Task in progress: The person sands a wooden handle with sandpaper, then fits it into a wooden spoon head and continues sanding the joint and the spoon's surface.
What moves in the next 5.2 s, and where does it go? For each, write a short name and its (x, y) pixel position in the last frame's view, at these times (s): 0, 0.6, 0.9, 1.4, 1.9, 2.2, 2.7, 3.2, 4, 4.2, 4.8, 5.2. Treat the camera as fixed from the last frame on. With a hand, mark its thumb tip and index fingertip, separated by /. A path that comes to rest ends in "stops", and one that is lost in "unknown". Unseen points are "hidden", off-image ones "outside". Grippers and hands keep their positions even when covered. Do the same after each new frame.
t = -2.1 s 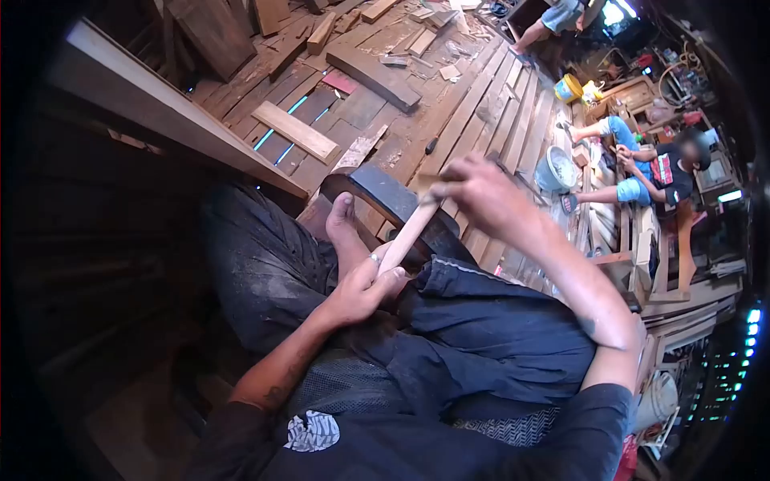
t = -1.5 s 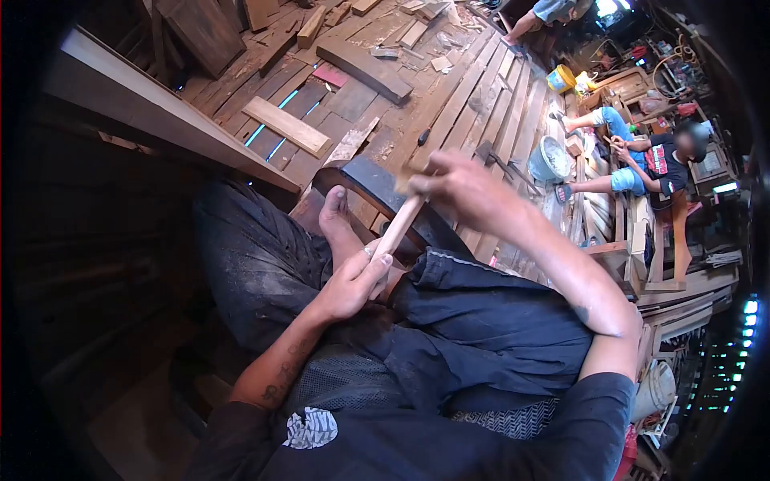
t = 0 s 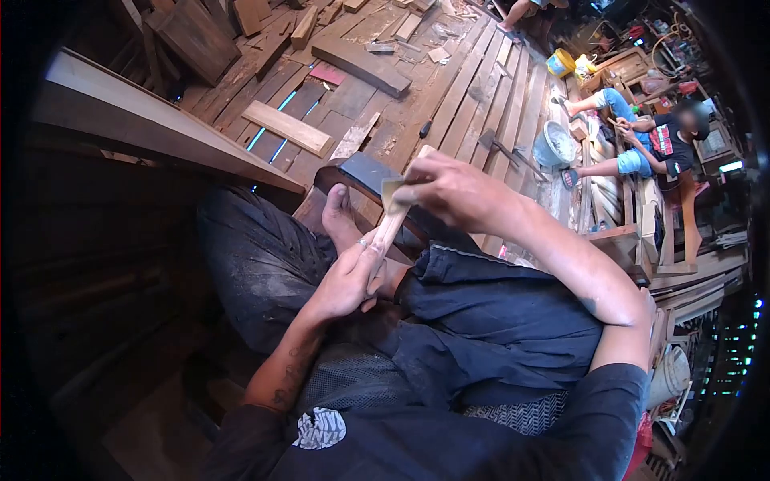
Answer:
piece of sandpaper: (393, 195) (396, 203) (399, 210) (405, 197) (421, 178) (413, 182) (412, 184) (393, 208) (416, 164) (401, 192) (396, 201) (409, 181)
right hand: (424, 195)/(397, 194) (429, 195)/(403, 195) (433, 195)/(410, 196) (436, 189)/(408, 193) (442, 179)/(420, 179) (438, 182)/(414, 179) (440, 186)/(414, 183) (427, 214)/(399, 212) (423, 186)/(418, 162) (412, 208)/(409, 192) (403, 213)/(404, 200) (410, 195)/(414, 181)

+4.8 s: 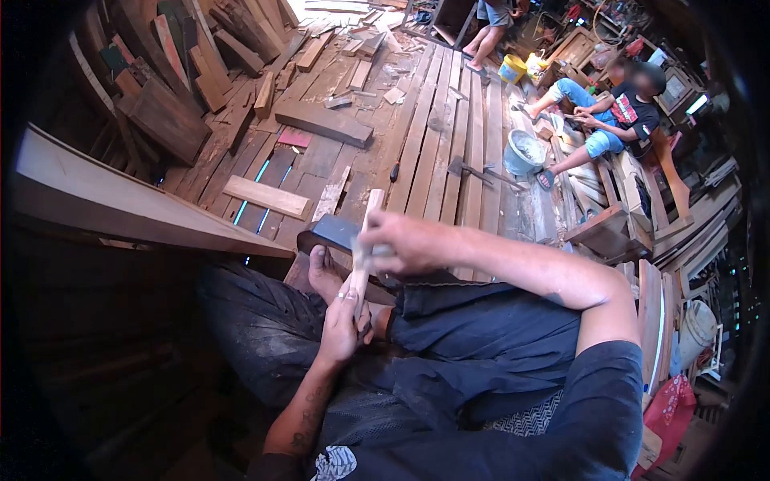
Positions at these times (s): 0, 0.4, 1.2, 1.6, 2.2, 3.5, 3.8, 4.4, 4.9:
piece of sandpaper: (362, 253) (370, 232) (369, 244) (377, 220) (382, 209) (373, 219) (380, 208) (368, 215) (365, 206)
left hand: (353, 291)/(368, 277) (352, 292)/(366, 276) (353, 291)/(366, 275) (355, 291)/(365, 272) (356, 293)/(363, 273) (358, 293)/(362, 271) (363, 298)/(365, 274) (375, 273)/(368, 243) (373, 274)/(363, 242)
right hand: (370, 262)/(370, 250) (372, 245)/(375, 231) (380, 255)/(377, 246) (384, 238)/(372, 230) (389, 225)/(379, 218) (383, 224)/(380, 216) (389, 217)/(378, 206) (387, 228)/(365, 219) (375, 225)/(364, 186)

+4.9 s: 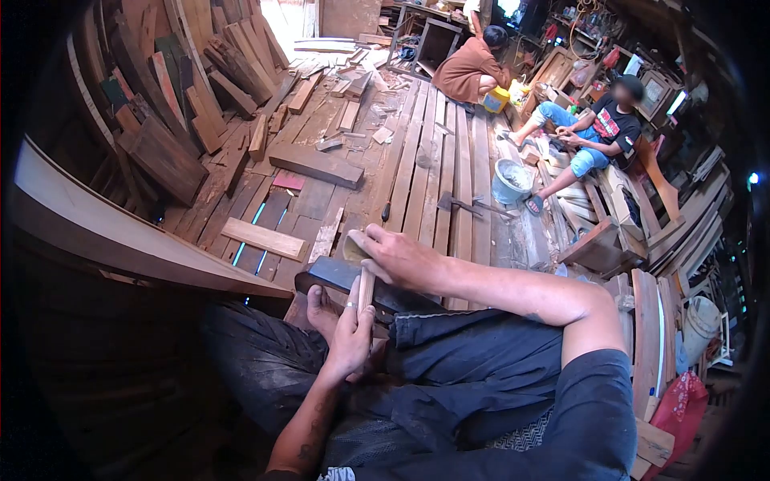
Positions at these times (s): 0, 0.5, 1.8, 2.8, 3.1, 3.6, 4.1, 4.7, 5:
right hand: (366, 264)/(353, 230) (368, 269)/(356, 241) (377, 262)/(373, 232) (374, 269)/(358, 239) (375, 271)/(357, 244) (371, 273)/(353, 244) stops

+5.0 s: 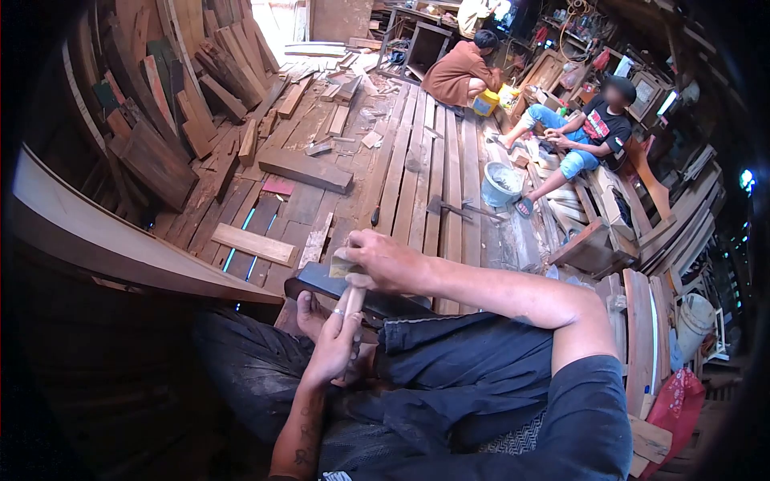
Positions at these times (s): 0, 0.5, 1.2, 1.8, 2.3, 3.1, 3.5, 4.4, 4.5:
light wooden handle: (354, 308) (352, 309) (342, 310) (345, 309) (340, 308) (338, 310) (347, 315) (346, 313) (329, 306)
left hand: (356, 315)/(352, 291) (351, 314)/(346, 292) (347, 314)/(344, 291) (348, 316)/(344, 292) (341, 313)/(340, 292) (339, 315)/(338, 292) (347, 319)/(347, 296) (340, 319)/(337, 294) (334, 315)/(330, 289)

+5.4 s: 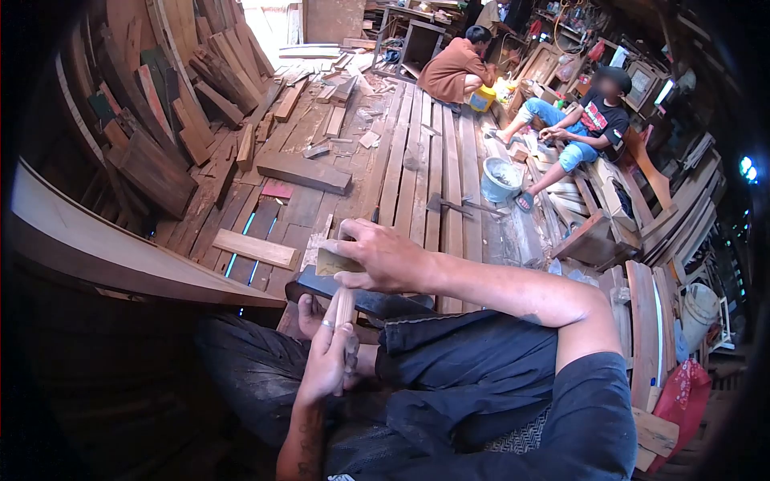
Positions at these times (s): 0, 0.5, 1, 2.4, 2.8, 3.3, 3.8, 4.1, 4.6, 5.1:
light wooden handle: (344, 315) (345, 314) (340, 312) (327, 311) (322, 308) (322, 307) (318, 305) (328, 308) stops
left hand: (346, 324)/(343, 297) (348, 326)/(342, 294) (344, 326)/(337, 295) (327, 324)/(318, 291) (324, 323)/(315, 291) (326, 320)/(314, 289) (323, 322)/(311, 290) (329, 325)/(319, 292) stops
right hand: (343, 282)/(324, 243) (346, 278)/(335, 241) (346, 276)/(333, 236) (338, 278)/(313, 242) (337, 270)/(311, 235) (338, 268)/(313, 237) (342, 266)/(315, 234) (344, 265)/(312, 238) (338, 269)/(311, 237) (344, 267)/(316, 237)

